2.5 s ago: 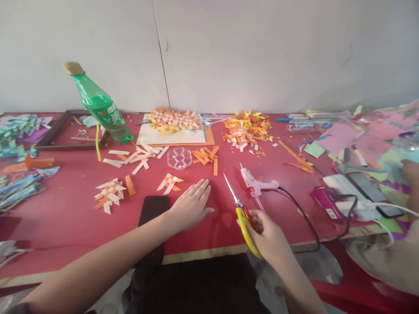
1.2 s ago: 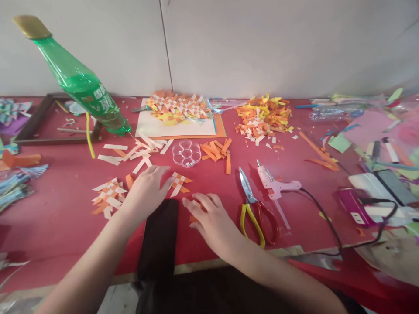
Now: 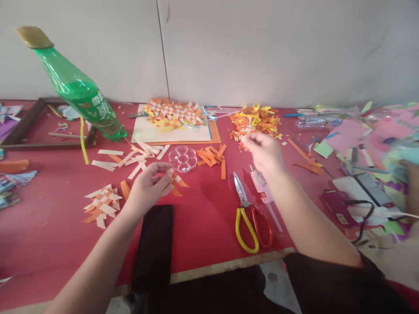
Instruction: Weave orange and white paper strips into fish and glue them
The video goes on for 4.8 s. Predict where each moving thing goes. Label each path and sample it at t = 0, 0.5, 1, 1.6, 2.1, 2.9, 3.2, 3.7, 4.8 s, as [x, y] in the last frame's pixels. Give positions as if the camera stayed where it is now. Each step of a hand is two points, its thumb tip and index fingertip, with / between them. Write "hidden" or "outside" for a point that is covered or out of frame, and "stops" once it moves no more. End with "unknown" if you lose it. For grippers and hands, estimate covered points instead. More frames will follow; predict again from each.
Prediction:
orange and white woven paper fish: [174, 181] [202, 204] [201, 206] [198, 206] stops
clear flower-shaped plastic container: [183, 159] [183, 159] [183, 158] [182, 166] [197, 179] [195, 180] stops
left hand: [173, 171]/[171, 168] [201, 197]/[198, 191] [201, 201]/[202, 197] [177, 173]/[176, 169] [191, 183]/[194, 179] [193, 185]/[197, 181] [191, 184]/[195, 181] [190, 183]/[193, 181] [193, 185]/[196, 184]
right hand: [243, 139]/[240, 139] [249, 131]/[247, 131] [201, 154]/[197, 153] [198, 170]/[198, 178] [211, 192]/[210, 194] [208, 191]/[212, 198] [208, 189]/[210, 194] [210, 186]/[211, 192] [208, 192]/[213, 198]

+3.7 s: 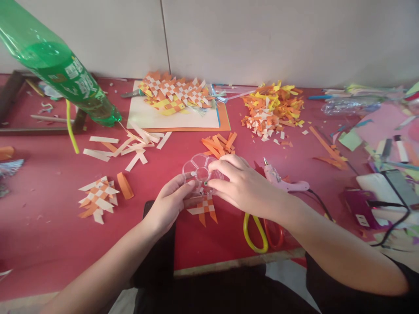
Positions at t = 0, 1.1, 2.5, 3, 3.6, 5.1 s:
clear flower-shaped plastic container: [199, 173] [198, 177] [197, 174] [183, 163] [191, 169] [183, 160]
pink hot glue gun: [278, 180] [278, 180] [278, 180] [278, 180] [278, 180] [308, 186]
left hand: [195, 180]/[198, 176] [198, 183]/[202, 181] [191, 177]/[194, 174] [179, 167]/[181, 165] [187, 172]/[188, 169] [207, 205]/[202, 205]
right hand: [218, 184]/[218, 190] [215, 190]/[220, 196] [211, 197]/[220, 196] [214, 185]/[218, 186] [203, 175]/[199, 176] [287, 191]/[282, 187]

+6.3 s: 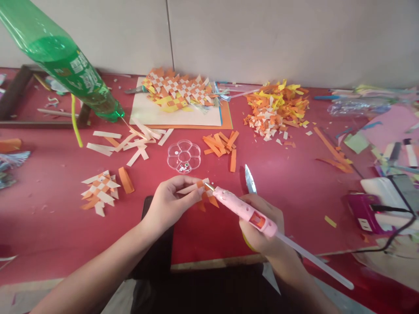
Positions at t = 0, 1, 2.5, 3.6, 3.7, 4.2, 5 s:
orange and white woven paper fish: [205, 192] [201, 189] [205, 196] [207, 201] [207, 201] [206, 196] [208, 195]
pink hot glue gun: [244, 211] [269, 185] [282, 185] stops
left hand: [206, 189]/[202, 187] [201, 184]/[198, 184] [206, 189]/[203, 190] [205, 192]/[209, 189] [204, 191]/[209, 187] [202, 189]/[208, 185] [205, 195]/[211, 186]
right hand: [244, 212]/[241, 212] [283, 193]/[273, 178] [214, 187]/[211, 185] [208, 192]/[208, 187] [209, 192]/[209, 188] [210, 194]/[210, 182] [211, 192]/[213, 190]

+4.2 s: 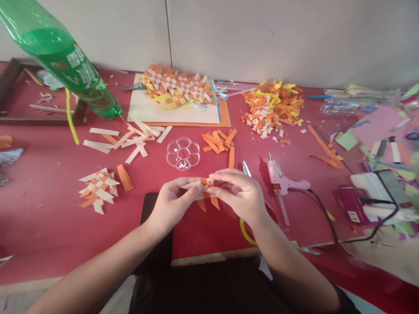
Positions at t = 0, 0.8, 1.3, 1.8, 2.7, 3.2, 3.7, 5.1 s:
pink hot glue gun: [279, 179] [279, 179] [279, 179] [279, 179] [279, 179] [278, 177] [252, 211] [248, 205]
left hand: [202, 185]/[207, 181] [205, 190]/[211, 182] [204, 187]/[207, 178] [204, 185]/[204, 176] [208, 192]/[202, 196] [202, 182]/[197, 186] [202, 184]/[199, 185] [202, 186]/[199, 187]
right hand: [210, 190]/[210, 177] [211, 187]/[213, 186] [210, 194]/[214, 177] [219, 189]/[217, 190] [232, 183]/[231, 184] [291, 187]/[286, 174] [250, 213]/[244, 207] [251, 212]/[248, 211]

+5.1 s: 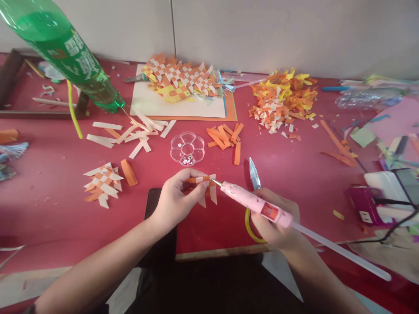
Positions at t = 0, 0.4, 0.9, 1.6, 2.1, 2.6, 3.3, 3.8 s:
orange and white woven paper fish: [206, 185] [202, 179] [190, 168] [201, 178] [204, 182] [205, 180] [210, 188] [210, 184]
pink hot glue gun: [255, 204] [271, 172] [280, 173] stops
left hand: [207, 183]/[204, 183] [202, 174]/[198, 176] [189, 164]/[184, 164] [200, 174]/[196, 173] [205, 179]/[204, 179] [205, 181]/[205, 181] [202, 187]/[208, 187] [208, 188]/[209, 185]
right hand: [258, 210]/[254, 210] [282, 184]/[275, 171] [222, 180]/[218, 178] [222, 171]/[219, 172] [216, 179]/[212, 179] [211, 182]/[217, 174] [215, 190]/[215, 186] [214, 189]/[214, 180]

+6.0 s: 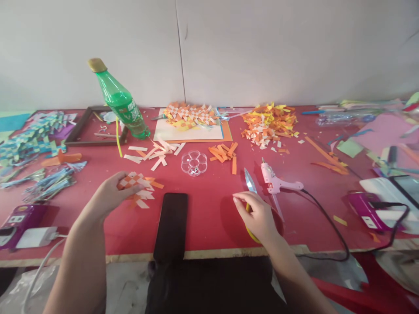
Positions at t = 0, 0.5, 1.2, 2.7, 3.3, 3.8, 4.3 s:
stack of woven paper fish: hidden [204, 190] [213, 190] [218, 195] [219, 196] [217, 192] [217, 191]
folded orange paper strips: [155, 178] [155, 178] [155, 178] [156, 181] [216, 151] [210, 155] [210, 155]
right hand: [237, 199]/[235, 198] [212, 195]/[213, 185] unknown

